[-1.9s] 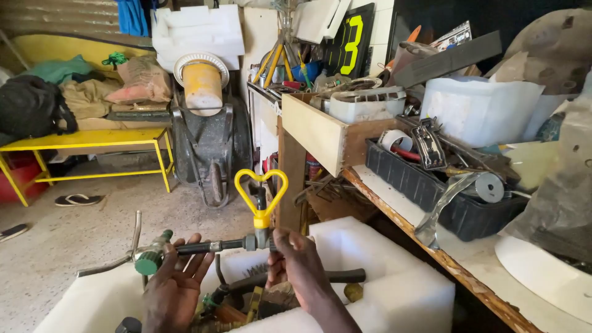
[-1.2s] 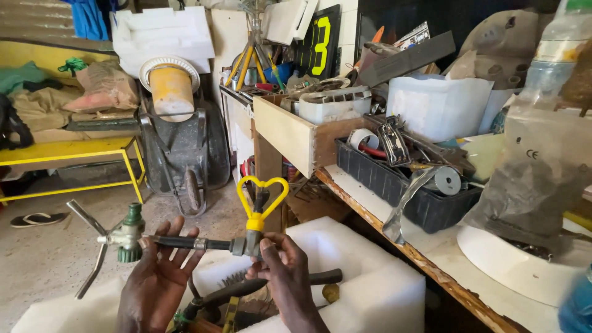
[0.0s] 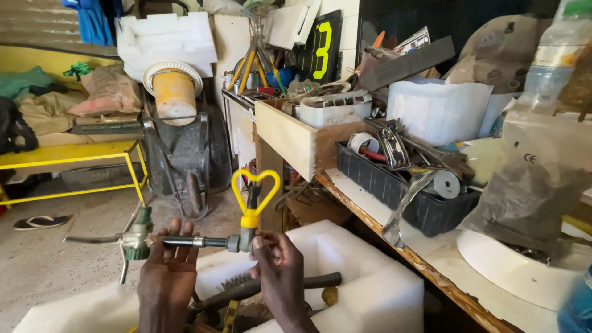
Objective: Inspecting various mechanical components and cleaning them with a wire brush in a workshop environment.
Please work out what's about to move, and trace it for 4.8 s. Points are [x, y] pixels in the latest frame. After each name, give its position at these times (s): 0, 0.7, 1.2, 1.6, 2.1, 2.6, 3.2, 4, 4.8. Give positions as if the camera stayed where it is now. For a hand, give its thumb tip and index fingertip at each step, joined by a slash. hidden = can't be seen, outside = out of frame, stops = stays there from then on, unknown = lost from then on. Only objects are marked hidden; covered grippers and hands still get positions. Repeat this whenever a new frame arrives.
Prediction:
green and metal three-arm sprinkler: [137, 239] [129, 247] [138, 242] [143, 243] [143, 239] [145, 235] [144, 239] [143, 242] [153, 239]
yellow heart-shaped sprinkler with black pipe: [249, 223] [240, 255] [245, 257] [243, 250] [253, 245] [261, 264] [254, 271] [246, 240] [265, 246]
left hand: [153, 235]/[165, 232] [150, 241]/[156, 235] [156, 238]/[169, 234] [160, 243]/[172, 236] [160, 239]/[172, 235] [161, 236]/[177, 233] [163, 240]/[176, 235] [160, 236]/[171, 232] [177, 242]/[183, 239]
right hand: [256, 241]/[254, 237] [247, 216]/[251, 233] [263, 217]/[259, 241] [255, 245]/[251, 254] [265, 242]/[261, 265] [282, 242]/[250, 278] [256, 250]/[259, 244] [261, 207]/[277, 242] [284, 240]/[264, 279]

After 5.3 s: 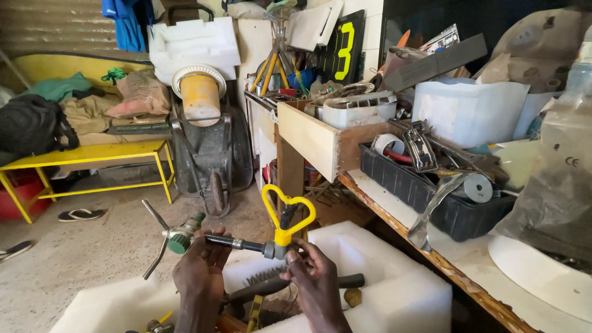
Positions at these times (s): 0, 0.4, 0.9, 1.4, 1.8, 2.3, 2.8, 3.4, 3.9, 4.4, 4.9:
green and metal three-arm sprinkler: [183, 235] [182, 236] [181, 237] [187, 231] [189, 225] [188, 224] [169, 230] [111, 225] [171, 246] [171, 256] [170, 258]
yellow heart-shaped sprinkler with black pipe: [282, 239] [276, 257] [274, 254] [293, 232] [292, 244] [296, 243] [299, 251] [304, 249] [297, 256] [288, 263] [288, 282]
left hand: [204, 235]/[211, 234] [199, 233]/[211, 235] [198, 234]/[210, 236] [205, 231]/[217, 228] [209, 232]/[220, 227] [211, 229]/[220, 226] [184, 233]/[205, 228] [135, 228]/[147, 227] [186, 253]/[207, 260] [191, 263]/[208, 266] [192, 265]/[203, 265]
right hand: [289, 253]/[289, 240] [283, 261]/[290, 238] [279, 268]/[287, 243] [298, 245]/[290, 248] [306, 238]/[290, 269] [298, 260]/[289, 259] [312, 256]/[302, 271] [317, 263]/[306, 263] [311, 263]/[304, 259] [302, 263]/[295, 266] [285, 296]/[290, 282]

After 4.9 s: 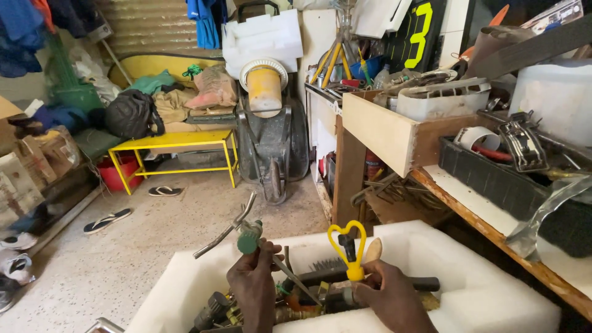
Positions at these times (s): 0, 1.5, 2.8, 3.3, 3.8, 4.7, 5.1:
green and metal three-arm sprinkler: [250, 234] [271, 241] [240, 292] [243, 301] stops
yellow heart-shaped sprinkler with black pipe: [355, 272] [383, 270] [401, 270] [398, 268] [399, 272] [409, 270] [413, 269]
brass impact sprinkler: [322, 294] [322, 294] [322, 294] hidden hidden [326, 274] [287, 242]
left hand: [268, 243]/[277, 245] [289, 250]/[294, 260] [274, 305]/[266, 315] [332, 301]/[347, 279] [328, 296]/[328, 293] [337, 285]/[332, 283] [289, 242]/[290, 245]
right hand: [353, 284]/[357, 272] [368, 269]/[384, 269] [388, 269]/[398, 276] [388, 269]/[396, 274] [387, 272]/[394, 272] [397, 267]/[400, 271] [401, 265]/[404, 269]

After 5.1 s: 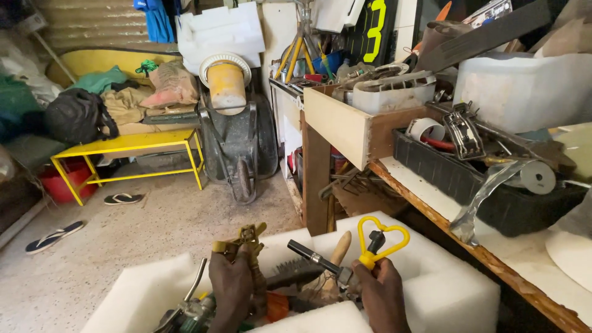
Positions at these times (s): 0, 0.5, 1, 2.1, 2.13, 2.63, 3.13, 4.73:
yellow heart-shaped sprinkler with black pipe: [367, 261] [326, 262] [272, 287] hidden hidden hidden [255, 318] [255, 318]
brass impact sprinkler: [244, 246] [239, 248] [259, 252] [295, 246] [296, 245] [300, 250] [294, 247] [307, 246]
left hand: [245, 246]/[246, 249] [238, 248]/[232, 251] [248, 246]/[252, 254] [316, 268]/[306, 251] [318, 274]/[311, 254] [314, 267]/[319, 271] [298, 267]/[294, 277] outside
right hand: [356, 259]/[360, 262] [324, 264]/[327, 259] [297, 277]/[300, 285] [321, 237]/[316, 237] [323, 237]/[318, 237] [324, 234]/[318, 239] [319, 231]/[314, 252] [302, 246]/[294, 258]

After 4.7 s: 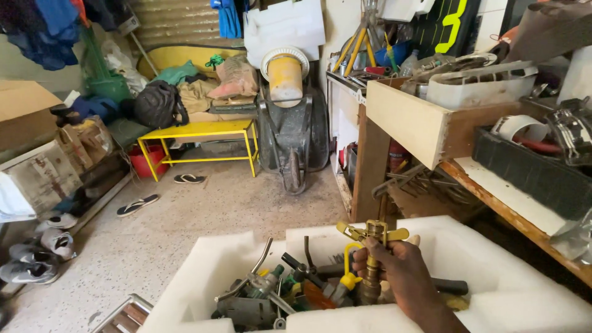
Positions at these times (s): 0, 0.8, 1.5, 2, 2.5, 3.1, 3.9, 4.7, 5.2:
brass impact sprinkler: [375, 240] [375, 235] [359, 235] [354, 232] [359, 233] [356, 231] [357, 234] [361, 236] [372, 236]
left hand: [30, 191]/[35, 179] [368, 282]/[370, 276] [374, 258]/[354, 277] [364, 257]/[341, 273] [363, 260]/[345, 276] [357, 255]/[340, 273] [371, 259]/[365, 281] [373, 263]/[354, 281] [364, 268]/[342, 279]
right hand: [369, 238]/[359, 250] [397, 228]/[371, 231] [401, 230]/[387, 251] [406, 227]/[383, 233] [407, 226]/[394, 244] [400, 230]/[384, 232] [391, 230]/[390, 213] [378, 236]/[393, 210] [384, 240]/[391, 215]

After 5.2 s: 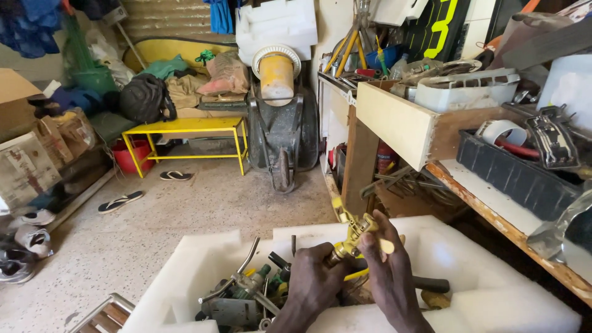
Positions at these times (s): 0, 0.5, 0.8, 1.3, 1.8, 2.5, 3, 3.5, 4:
brass impact sprinkler: [357, 232] [353, 237] [357, 240] [339, 227] [294, 215] [272, 231] [267, 239] [282, 224] [284, 226]
black-handled wire brush: [429, 284] [429, 284] [429, 284] [429, 284] [389, 274] [405, 184] [354, 234] [331, 277] [339, 272]
left hand: [349, 264]/[327, 274] [363, 274]/[348, 287] [364, 279]/[351, 290] [347, 240]/[337, 275] [300, 225]/[314, 249] [291, 231]/[308, 233] [288, 234]/[294, 237] [295, 230]/[301, 240] [294, 229]/[303, 236]
right hand: [369, 236]/[376, 213] [357, 243]/[359, 210] [351, 249]/[355, 210] [359, 246]/[361, 238] [413, 281]/[401, 275] [434, 216]/[445, 216] [365, 254]/[374, 228] [339, 303]/[332, 267] [352, 283]/[341, 254]

